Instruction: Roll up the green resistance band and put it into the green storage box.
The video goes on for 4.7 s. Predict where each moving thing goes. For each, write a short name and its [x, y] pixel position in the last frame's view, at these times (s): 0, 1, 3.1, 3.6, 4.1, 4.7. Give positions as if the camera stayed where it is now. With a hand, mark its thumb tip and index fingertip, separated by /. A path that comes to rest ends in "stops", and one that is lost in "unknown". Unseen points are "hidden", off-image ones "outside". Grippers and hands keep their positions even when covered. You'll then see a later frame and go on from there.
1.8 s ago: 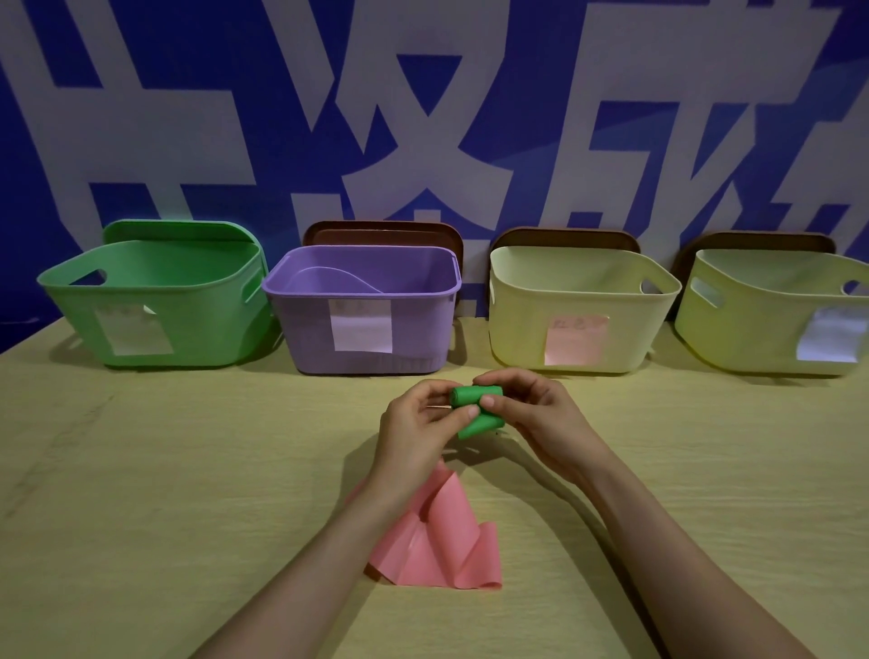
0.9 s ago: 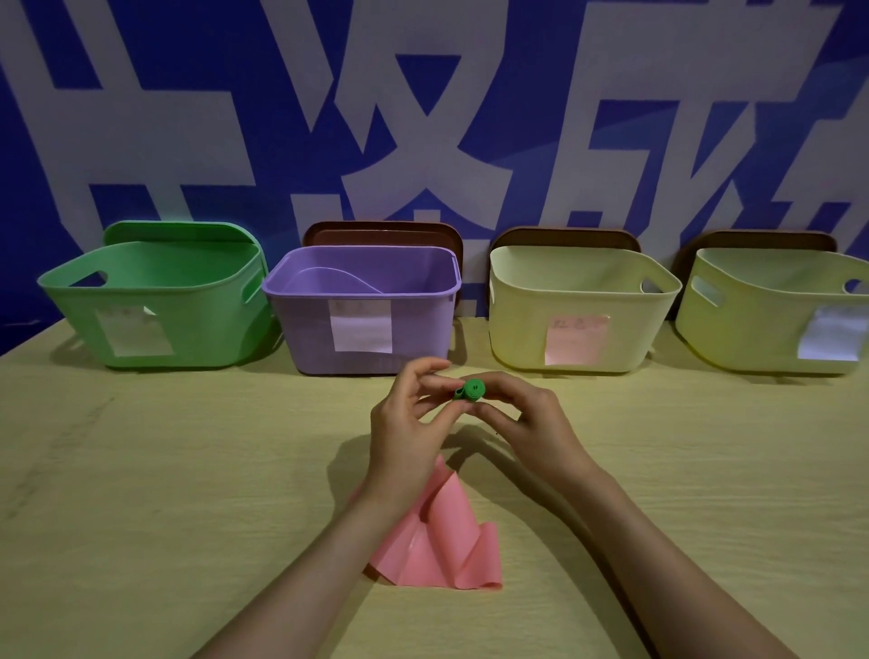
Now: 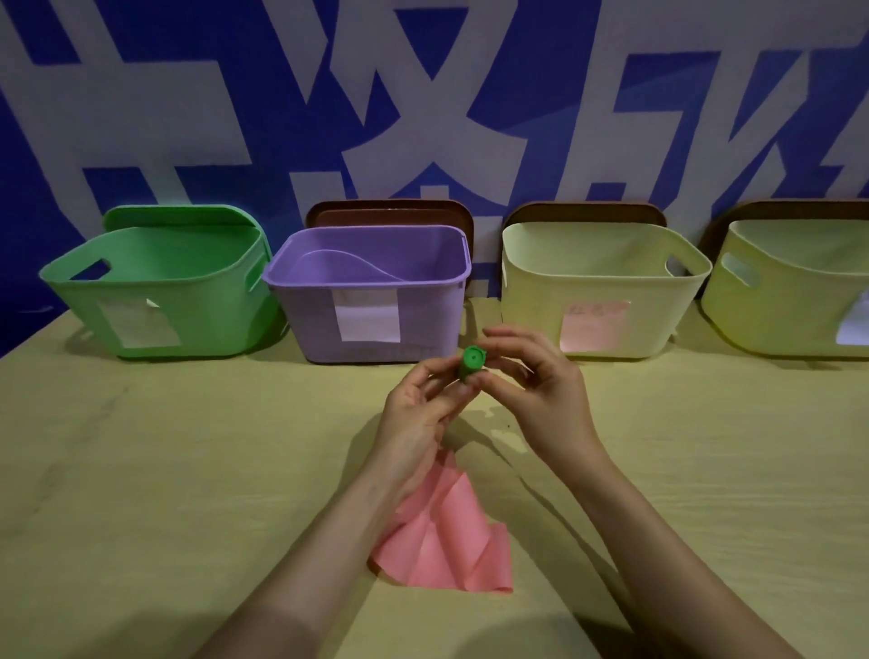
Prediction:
green resistance band: [471, 360] [200, 268] [231, 304] [234, 308] [210, 309] [211, 303]
left hand: [469, 387]/[465, 357] [123, 262]/[139, 261] [205, 295]/[209, 294] [228, 296]/[212, 298] [199, 298]/[180, 302] [181, 296]/[176, 298]
right hand: [471, 377]/[475, 343] [181, 258]/[196, 257] unknown

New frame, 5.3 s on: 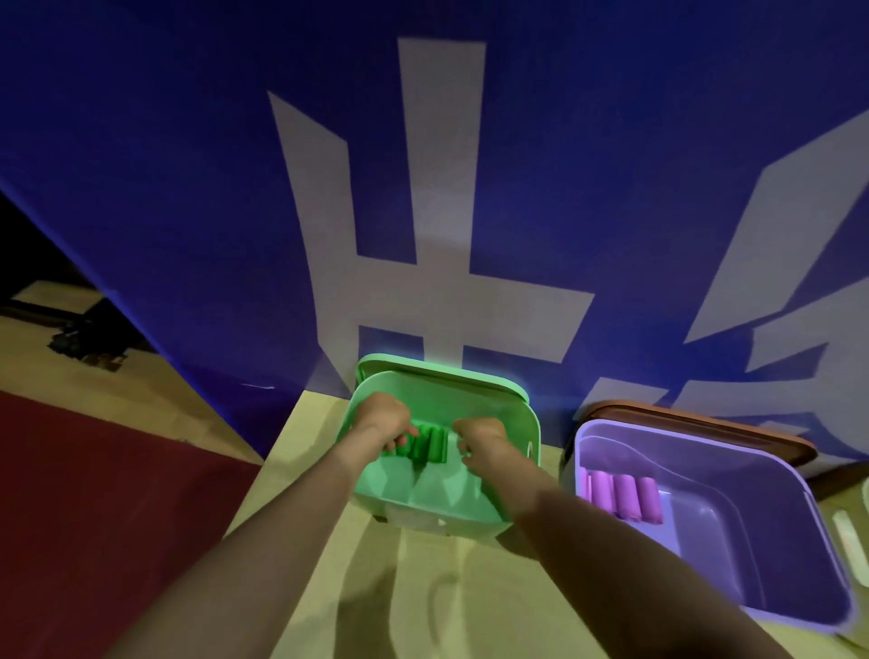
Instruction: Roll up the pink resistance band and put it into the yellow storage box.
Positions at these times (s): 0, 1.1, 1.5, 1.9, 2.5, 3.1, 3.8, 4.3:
left hand: [398, 418]/[408, 426] outside outside outside outside outside outside outside
right hand: [453, 429]/[450, 429] outside outside outside outside outside outside outside

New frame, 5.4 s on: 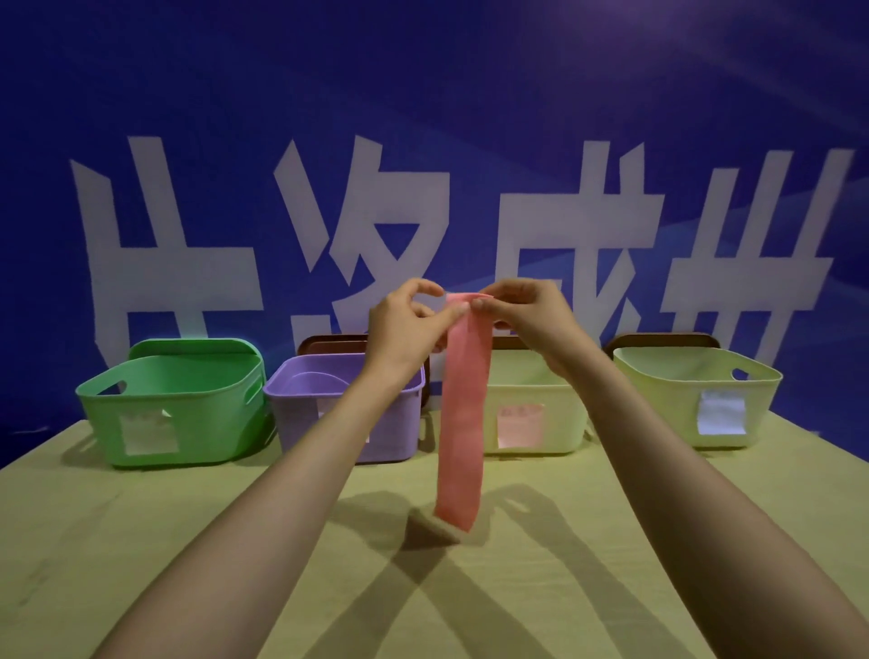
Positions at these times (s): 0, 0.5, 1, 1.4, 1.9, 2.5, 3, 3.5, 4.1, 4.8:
pink resistance band: [463, 408] [477, 415] [466, 426] [475, 414] [468, 516] [463, 632] [457, 609] stops
left hand: [467, 297]/[447, 289] [469, 321]/[472, 316] [476, 368]/[487, 366] [487, 452]/[493, 434] [462, 438]/[479, 437] [442, 489]/[442, 486] [435, 486]/[440, 484] [434, 482]/[439, 484] [436, 491]/[439, 490] [441, 495]/[443, 492]
right hand: [472, 299]/[471, 299] [476, 301]/[463, 305] [460, 312]/[461, 312] [476, 306]/[475, 307] [465, 344]/[466, 345] [444, 486]/[444, 490] [448, 486]/[437, 482] [444, 487]/[435, 479] [446, 491]/[441, 492] [447, 495]/[445, 488]

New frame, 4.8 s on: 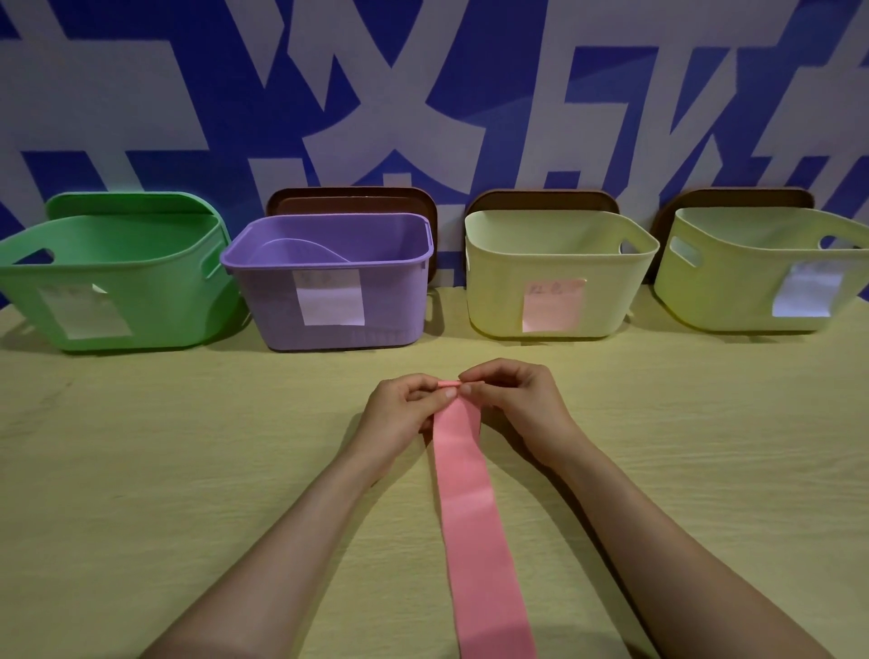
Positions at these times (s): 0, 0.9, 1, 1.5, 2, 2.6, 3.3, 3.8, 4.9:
left hand: [455, 390]/[457, 387] [447, 376]/[460, 380] [446, 377]/[458, 381] [446, 373]/[457, 380] [452, 383]/[458, 382] [459, 390]/[461, 383] [462, 391]/[452, 370] [463, 378]/[472, 388] [458, 382]/[467, 384]

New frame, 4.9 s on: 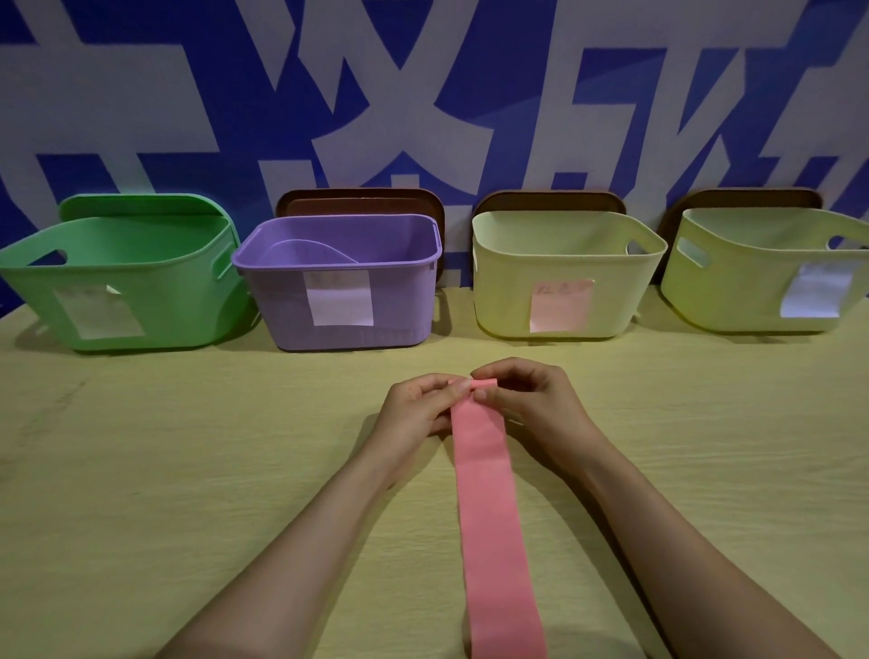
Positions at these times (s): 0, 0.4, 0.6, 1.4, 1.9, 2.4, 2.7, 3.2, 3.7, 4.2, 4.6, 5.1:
pink resistance band: [489, 514] [487, 508] [489, 504] [487, 494] [493, 495] [491, 498] [494, 484] [492, 484] [492, 475] [493, 466] [491, 466] [491, 451]
left hand: [468, 382]/[476, 384] [465, 386]/[468, 383] [473, 388]/[473, 376] [493, 396]/[479, 380] [469, 371]/[486, 381] [473, 387]/[477, 385] [483, 401]/[484, 397] [470, 374]/[487, 378] [473, 380]/[482, 381] [480, 389]/[485, 383] [473, 378]/[485, 384] [482, 396]/[482, 400]
right hand: [476, 394]/[474, 377] [476, 387]/[472, 388] [479, 379]/[471, 381] [482, 381]/[473, 374] [487, 389]/[479, 363] [487, 400]/[474, 384] [491, 386]/[482, 376] [489, 393]/[478, 375] [485, 379]/[475, 383] [485, 390]/[478, 375] [485, 381]/[476, 384] [490, 374]/[480, 371]

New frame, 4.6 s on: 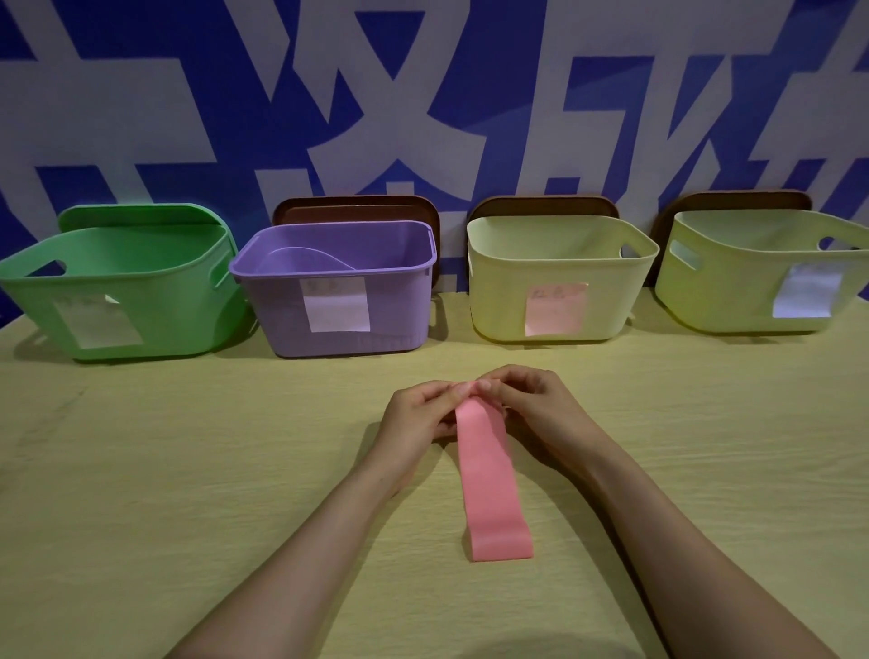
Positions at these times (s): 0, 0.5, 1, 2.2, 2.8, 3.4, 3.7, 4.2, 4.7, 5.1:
pink resistance band: [487, 469] [487, 454] [483, 452] [483, 438] [486, 439] [476, 423] [480, 422] [482, 420] [475, 411] [479, 413]
left hand: [468, 382]/[480, 387] [477, 399]/[478, 403] [471, 376]/[481, 387] [471, 385]/[476, 383] [470, 386]/[474, 391] [468, 389]/[474, 382] [468, 377]/[476, 381] [463, 381]/[470, 388] [471, 393]/[470, 384] [465, 379]/[470, 386]
right hand: [481, 384]/[472, 388] [485, 378]/[476, 375] [481, 396]/[473, 379] [484, 392]/[474, 376] [481, 381]/[472, 388] [484, 383]/[475, 370] [484, 388]/[476, 371] [482, 381]/[473, 385] [480, 387]/[475, 372] [482, 394]/[475, 377]

